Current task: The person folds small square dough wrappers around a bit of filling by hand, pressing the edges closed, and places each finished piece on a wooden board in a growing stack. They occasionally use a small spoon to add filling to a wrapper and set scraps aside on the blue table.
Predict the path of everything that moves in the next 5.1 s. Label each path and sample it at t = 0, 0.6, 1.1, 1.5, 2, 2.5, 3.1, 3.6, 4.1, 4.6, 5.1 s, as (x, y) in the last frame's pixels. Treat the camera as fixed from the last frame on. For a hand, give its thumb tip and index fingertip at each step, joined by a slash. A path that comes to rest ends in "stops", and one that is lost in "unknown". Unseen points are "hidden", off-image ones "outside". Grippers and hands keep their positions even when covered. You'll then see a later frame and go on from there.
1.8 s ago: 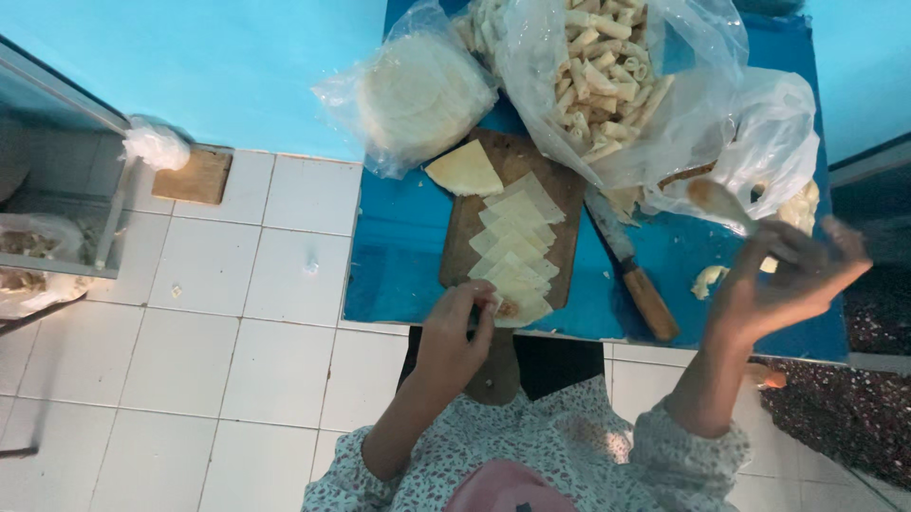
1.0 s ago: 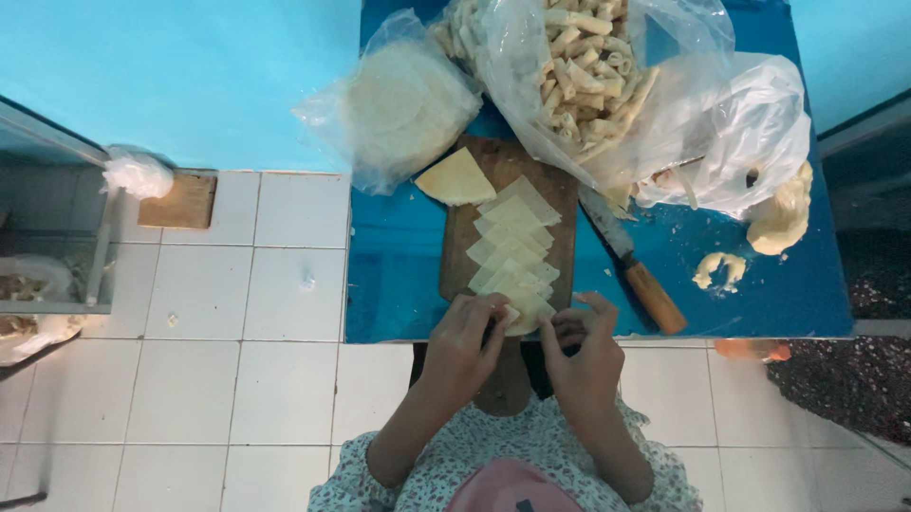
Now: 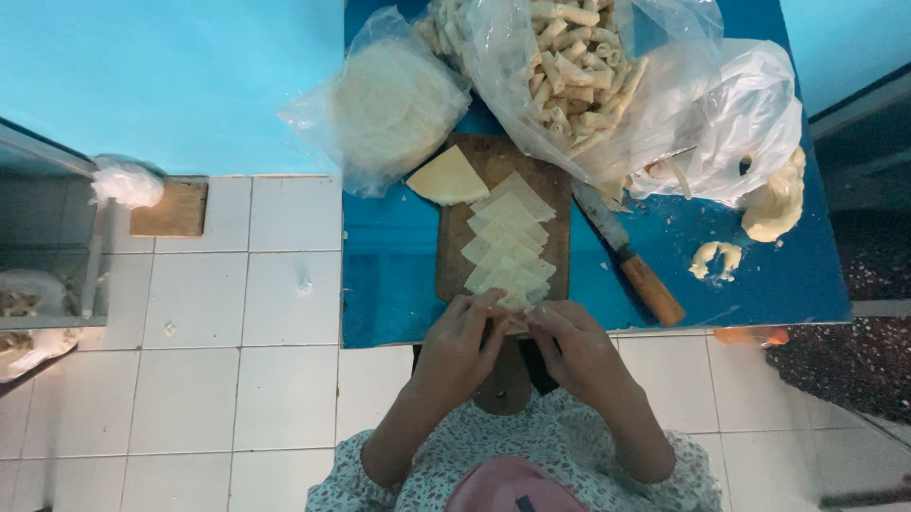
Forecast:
thin dough wrapper: (515, 313) (515, 300) (512, 290) (508, 292) (510, 292) (507, 290) (507, 288) (506, 289) (505, 289) (496, 286) (513, 256)
left hand: (505, 327)/(502, 293) (500, 313)/(505, 283) (508, 312)/(501, 304) (504, 310)/(497, 301) (501, 313)/(497, 302) (502, 308)/(500, 299) (494, 296)/(497, 284) (497, 295)/(497, 284) (494, 290)/(491, 270) (490, 294)/(480, 241) (511, 269)/(487, 220)
right hand: (536, 335)/(537, 313) (527, 315)/(537, 289) (527, 309)/(528, 270) (522, 309)/(528, 283) (527, 310)/(538, 278) (522, 306)/(525, 276) (523, 302)/(517, 272) (520, 296)/(517, 267) (522, 304)/(520, 284) (510, 276)/(508, 252) (520, 264)/(547, 214)

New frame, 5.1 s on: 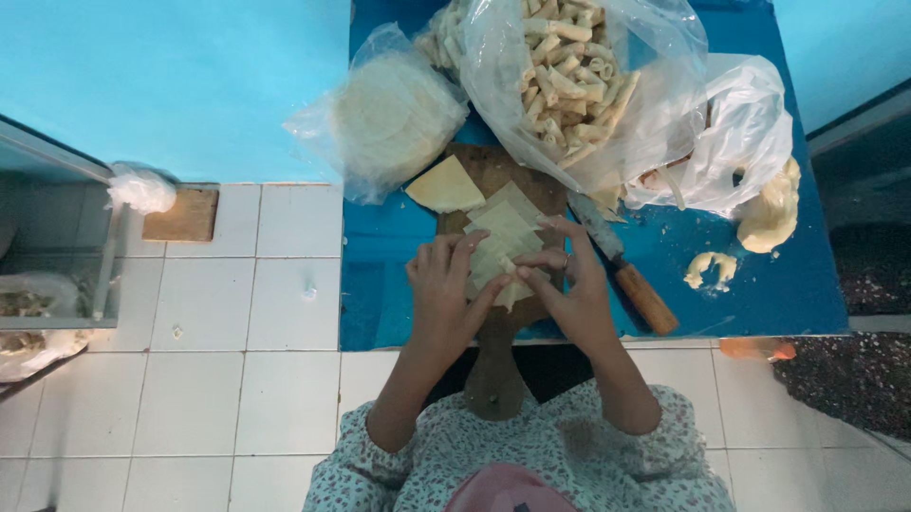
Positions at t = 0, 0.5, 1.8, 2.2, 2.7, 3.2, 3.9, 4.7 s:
small white plastic spoon: (673, 186) (673, 186) (673, 186) (673, 186) (673, 186) (673, 186) (686, 176) (719, 145)
thin dough wrapper: (511, 267) (530, 254) hidden hidden hidden hidden hidden hidden
thin dough wrapper: (503, 287) (512, 285) (511, 300) (502, 283) (532, 324) (507, 300) stops
left hand: (509, 281)/(484, 231) (500, 296)/(493, 283) (483, 311)/(488, 277) (469, 309)/(502, 279) (482, 310)/(525, 299) (493, 322)/(461, 248) (484, 318)/(461, 259) (481, 318)/(461, 263)
right hand: (519, 275)/(545, 225) (536, 269)/(575, 215) (555, 313)/(568, 263) (481, 350)/(496, 278) (543, 283)/(541, 237) (534, 296)/(542, 264) (675, 186)/(700, 161) (708, 155)/(734, 131)

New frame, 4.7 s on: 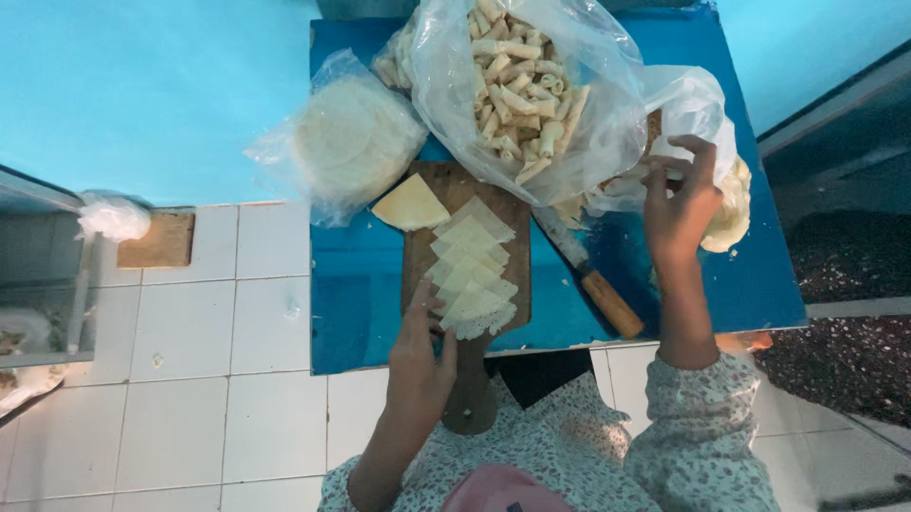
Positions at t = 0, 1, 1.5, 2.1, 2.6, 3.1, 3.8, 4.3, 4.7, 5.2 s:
small white plastic spoon: (666, 154) (511, 310) (514, 315) (675, 161) (655, 176) stops
left hand: (451, 331)/(427, 278) (456, 332)/(426, 277) (455, 329)/(420, 273) (476, 330)/(462, 286) (473, 333)/(467, 289) (473, 326)/(466, 285) (479, 346)/(474, 289) (476, 330)/(471, 280) (472, 322)/(468, 268) (472, 314)/(467, 264)
right hand: (657, 163)/(678, 140) (541, 312)/(563, 288) (550, 321)/(569, 312) (662, 205)/(705, 178) (507, 318)/(517, 296) (489, 331)/(499, 307) (502, 333)/(501, 311) (496, 331)/(499, 307) (494, 315)/(492, 284) (497, 326)/(502, 294)

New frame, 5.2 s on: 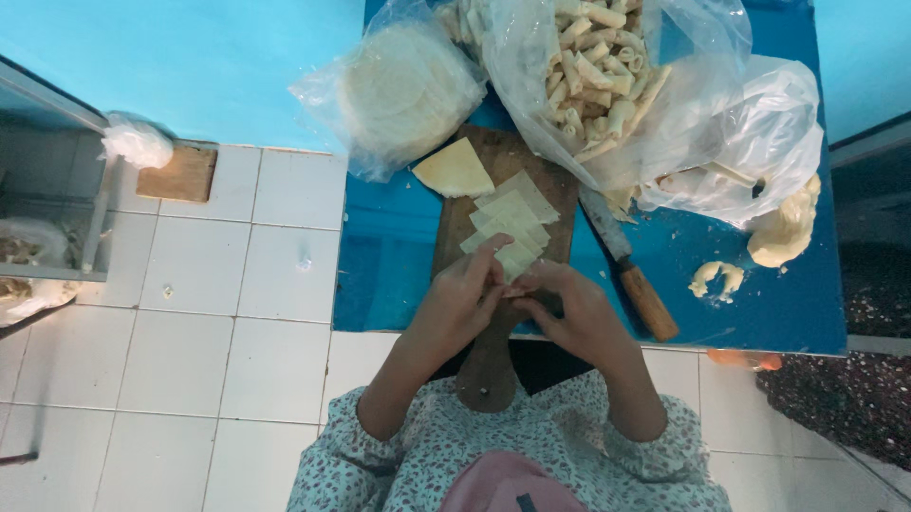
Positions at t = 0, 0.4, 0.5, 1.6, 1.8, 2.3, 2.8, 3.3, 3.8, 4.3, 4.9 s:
small white plastic spoon: (730, 174) (730, 174) (730, 174) (730, 174) (730, 174) (730, 174) (730, 174) (730, 174) (719, 159) (719, 148) (731, 178)
thin dough wrapper: (512, 282) (514, 280) (513, 280) (511, 276) (511, 278) (501, 253) (522, 278) hidden hidden hidden hidden
left hand: (501, 289)/(506, 238) (501, 296)/(500, 282) (498, 293)/(498, 283) (499, 284)/(497, 270) (498, 280)/(497, 268) (491, 271)/(494, 238) (503, 279)/(491, 229) (474, 282)/(452, 250) (474, 278)/(467, 273) stops
right hand: (523, 305)/(535, 274) (523, 291)/(531, 250) (523, 288)/(533, 243) (520, 280)/(525, 252) (523, 279)/(528, 260) (516, 266)/(517, 246) (526, 286)/(534, 234) (731, 170)/(774, 139) (709, 167)/(734, 140) (717, 167)/(728, 132) (758, 185)/(793, 159)

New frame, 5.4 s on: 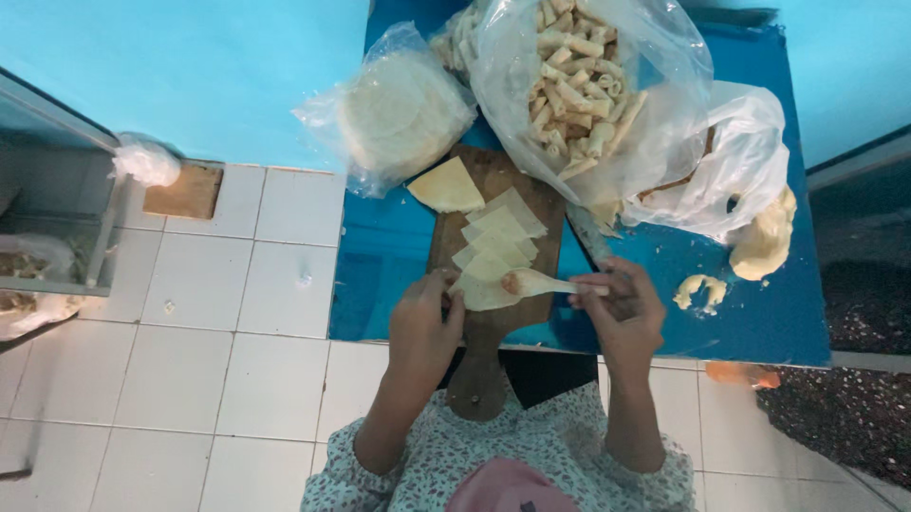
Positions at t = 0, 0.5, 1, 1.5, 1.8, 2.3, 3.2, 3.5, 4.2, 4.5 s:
small white plastic spoon: (548, 284) (522, 285) (683, 222) (677, 200) stops
left hand: (459, 296)/(455, 283) (465, 298)/(463, 278) (474, 294)/(473, 281) (471, 306)/(475, 289) (472, 306)/(475, 287) (473, 304)/(476, 289) (477, 304)/(481, 293) (476, 292)/(475, 284) (472, 285)/(473, 281) (472, 282)/(471, 274)
right hand: (585, 288)/(602, 260) (563, 296)/(574, 290) (722, 238)/(758, 230) (540, 293)/(566, 257) (520, 296)/(549, 255) (493, 307)/(519, 282) (504, 302)/(507, 283) (503, 295)/(503, 280) (503, 286)/(493, 261) (494, 284)/(490, 261)

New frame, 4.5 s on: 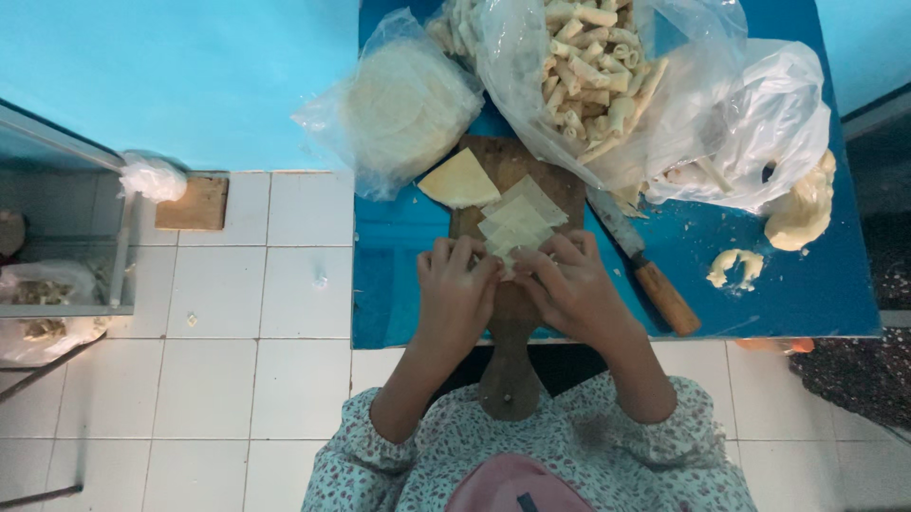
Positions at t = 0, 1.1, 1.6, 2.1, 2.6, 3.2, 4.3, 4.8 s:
small white plastic spoon: (715, 175) (715, 175) (715, 175) (715, 175) (728, 138) (746, 156) (566, 251) (709, 173)
thin dough wrapper: (508, 267) (499, 239) (536, 285) hidden hidden hidden hidden hidden
left hand: (499, 277)/(497, 269) (488, 259)/(488, 213) (523, 290)/(500, 238) (505, 270)/(485, 231) (496, 261)/(482, 239) (501, 254)/(490, 241) (488, 258)/(477, 228) (479, 258)/(473, 220)
right hand: (522, 277)/(517, 254) (517, 254)/(511, 230) (546, 290)/(551, 229) (704, 188)/(755, 136) (715, 159)/(719, 136) (757, 157)/(793, 137) (598, 278)/(609, 273) (717, 190)/(779, 141)

